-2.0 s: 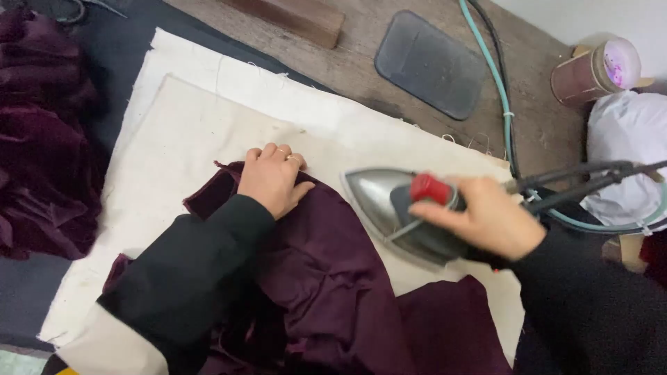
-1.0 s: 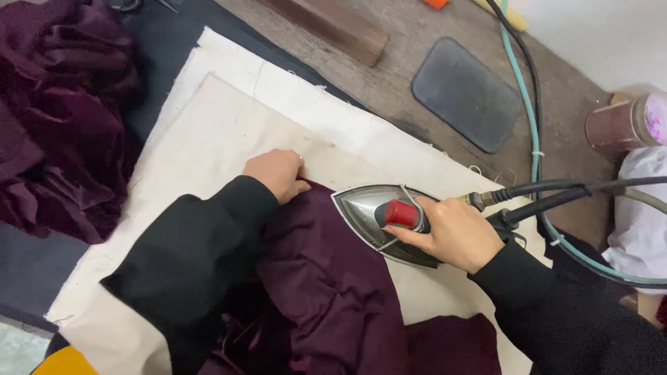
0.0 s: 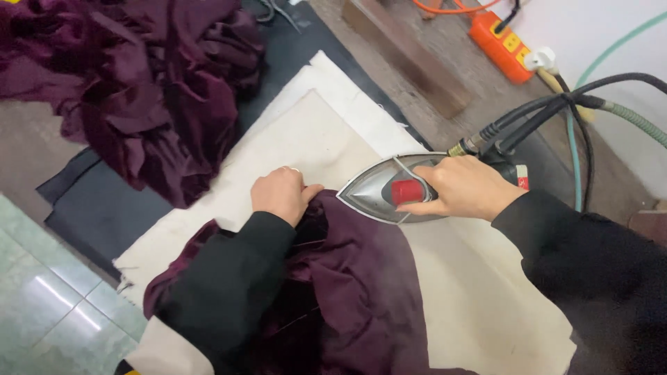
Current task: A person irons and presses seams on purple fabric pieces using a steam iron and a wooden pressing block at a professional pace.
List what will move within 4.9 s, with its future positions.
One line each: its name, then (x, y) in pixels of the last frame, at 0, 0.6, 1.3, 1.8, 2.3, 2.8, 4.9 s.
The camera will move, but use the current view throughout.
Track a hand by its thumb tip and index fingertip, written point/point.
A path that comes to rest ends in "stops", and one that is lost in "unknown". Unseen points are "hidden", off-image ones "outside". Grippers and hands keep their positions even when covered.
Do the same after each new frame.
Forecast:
steam iron: (417, 190) (374, 169) (376, 163) (406, 174) (376, 165) (466, 192) (553, 223)
purple fabric garment piece: (333, 292) (313, 297) (313, 298) (317, 297) (321, 297) (329, 286) (348, 321)
left hand: (319, 187)/(296, 199) (270, 210)/(256, 223) (288, 211)/(280, 213) (310, 196)/(310, 193) (303, 198)/(301, 187) (296, 197)/(297, 192) (265, 148)/(293, 113)
right hand: (405, 211)/(428, 189) (368, 186)/(394, 163) (372, 191)/(402, 163) (403, 201)/(434, 175) (374, 195)/(396, 169) (462, 170)/(489, 190) outside/(487, 374)

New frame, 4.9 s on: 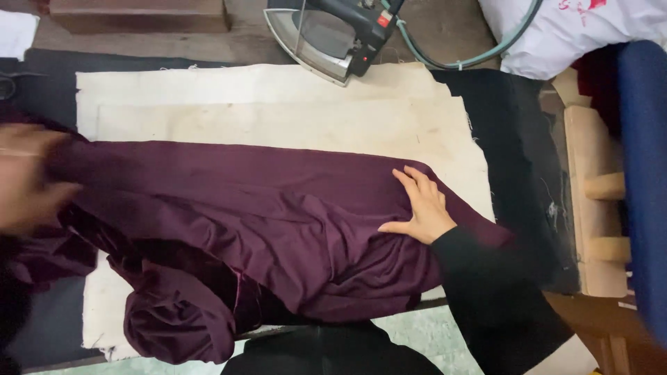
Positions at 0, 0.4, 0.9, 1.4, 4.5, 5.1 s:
purple fabric garment piece: (266, 229) (286, 235) (255, 249) (243, 142) (251, 238) (298, 231)
left hand: (80, 178)/(69, 135) (190, 240)/(185, 175) (94, 167)/(118, 145) (50, 197)/(60, 187) (65, 147)/(66, 144) (252, 165)/(242, 157)
right hand: (380, 228)/(396, 171) (379, 268)/(392, 201) (387, 254)/(384, 230) (432, 183)/(431, 152) (441, 159)/(444, 152) (443, 152)/(446, 148)

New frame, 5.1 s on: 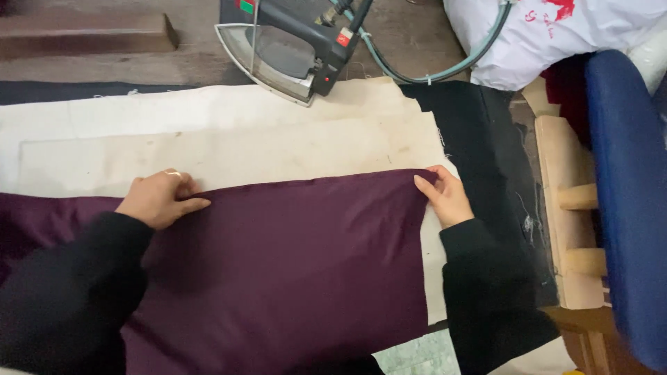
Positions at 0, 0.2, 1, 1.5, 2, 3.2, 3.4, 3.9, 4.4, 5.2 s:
steam iron: (289, 48) (289, 48) (289, 48) (289, 48) (289, 48) (279, 52) (274, 52) (346, 169) (392, 189) (306, 202)
purple fabric garment piece: (261, 276) (263, 275) (216, 268) (221, 267) (191, 270) (216, 264) (218, 265) (241, 273) (237, 278) (191, 288)
left hand: (206, 204)/(195, 195) (201, 198)/(190, 196) (299, 274)/(308, 240) (310, 246)/(311, 213) (274, 225)/(255, 190) (159, 208)/(140, 211) (162, 210)/(142, 210) (219, 208)/(206, 190) (248, 198)/(237, 196) (197, 206)/(182, 200)
right hand: (413, 179)/(416, 174) (418, 174)/(422, 169) (405, 215)/(421, 199) (413, 182)/(420, 177) (353, 207)/(357, 177) (269, 32)/(280, 17) (234, 15)/(262, 32) (328, 173)/(348, 159) (380, 204)/(405, 189) (272, 219)/(307, 201)

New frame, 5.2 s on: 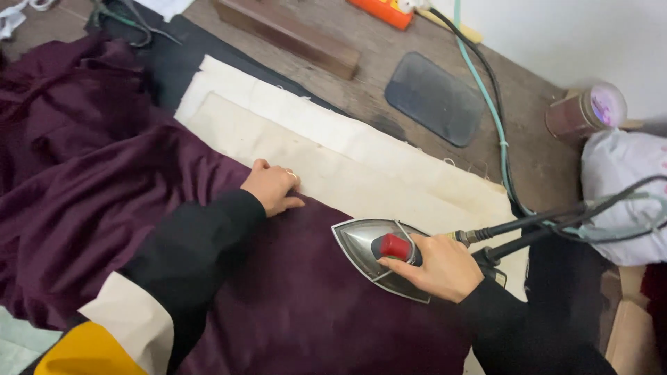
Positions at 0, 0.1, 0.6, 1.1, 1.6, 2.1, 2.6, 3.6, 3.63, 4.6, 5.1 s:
steam iron: (396, 258) (389, 256) (333, 237) (263, 198) (380, 251) (452, 164) (455, 158) stops
purple fabric garment piece: (261, 271) (249, 271) (209, 265) (209, 265) (215, 264) (227, 258) (203, 296) (265, 318) (266, 317) (291, 362) (287, 302)
left hand: (303, 207)/(293, 195) (291, 200)/(281, 191) (244, 176)/(229, 168) (212, 151)/(193, 142) (197, 153)/(190, 151) (217, 175)/(199, 166) (283, 233)/(286, 218) (256, 240)/(252, 225) (256, 245)/(253, 226) (143, 210)/(157, 198) (251, 197)/(241, 192)
right hand: (381, 265)/(411, 265) (372, 261)/(403, 261) (310, 230)/(340, 237) (223, 186)/(272, 190) (359, 245)/(381, 245) (444, 128)/(474, 153) (326, 207)/(314, 169) (474, 350)/(472, 350) (471, 354)/(469, 352) outside (443, 309)/(442, 315)

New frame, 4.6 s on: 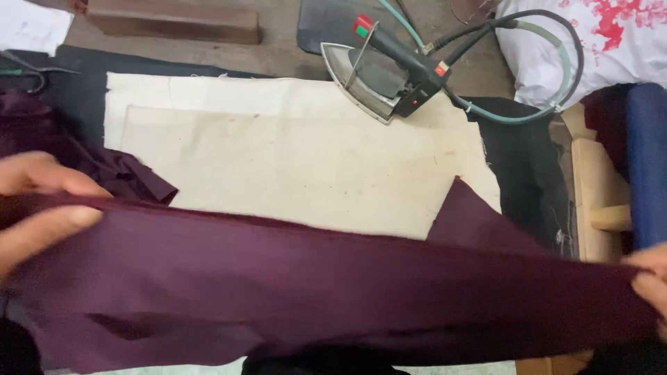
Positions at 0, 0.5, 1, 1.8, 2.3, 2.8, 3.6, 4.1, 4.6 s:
steam iron: (382, 73) (382, 73) (382, 73) (378, 73) (375, 158) (352, 205) (237, 192) (332, 200) (380, 81)
purple fabric garment piece: (302, 292) (289, 261) (291, 259) (282, 245) (286, 256) (252, 267) (221, 270) (217, 256) (240, 251)
left hand: (102, 213)/(112, 200) (214, 185)/(203, 186) (205, 186)/(204, 172) (285, 216)/(266, 180) (296, 218)/(286, 185) (272, 212)/(257, 182) (151, 196)/(150, 176) (141, 208)/(140, 197) (182, 179)/(179, 168)
right hand: (620, 272)/(608, 271) (425, 208)/(426, 214) (430, 192)/(428, 184) (357, 37)/(374, 54) (358, 142)/(389, 149) (331, 208)/(360, 199) (201, 192)/(244, 182) (310, 200)/(341, 190) (354, 50)/(389, 67)

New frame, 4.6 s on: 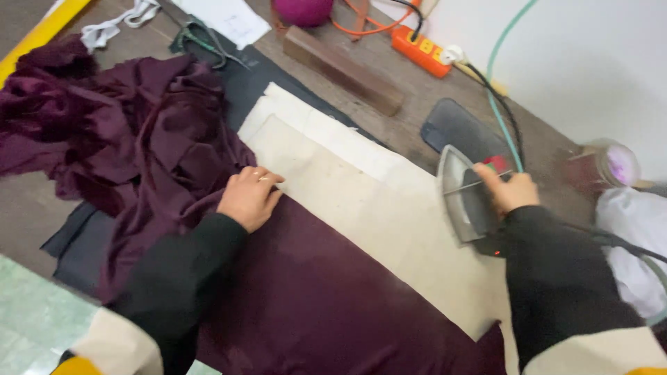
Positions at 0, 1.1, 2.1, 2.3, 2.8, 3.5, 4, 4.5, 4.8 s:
purple fabric garment piece: (287, 281) (322, 330) (350, 355) (342, 348) (352, 359) (356, 361) (352, 353) (332, 319) (334, 312)
left hand: (278, 194)/(280, 183) (321, 263)/(315, 249) (253, 220)/(253, 211) (182, 230)/(185, 233) (296, 278)/(301, 268) (296, 293)/(294, 282) (266, 255)/(264, 249) (263, 188)/(254, 188) (299, 192)/(289, 187)
right hand: (475, 169)/(496, 196) (443, 324)/(444, 325) outside outside outside (486, 374)/(482, 373) outside outside (442, 317)/(441, 320)

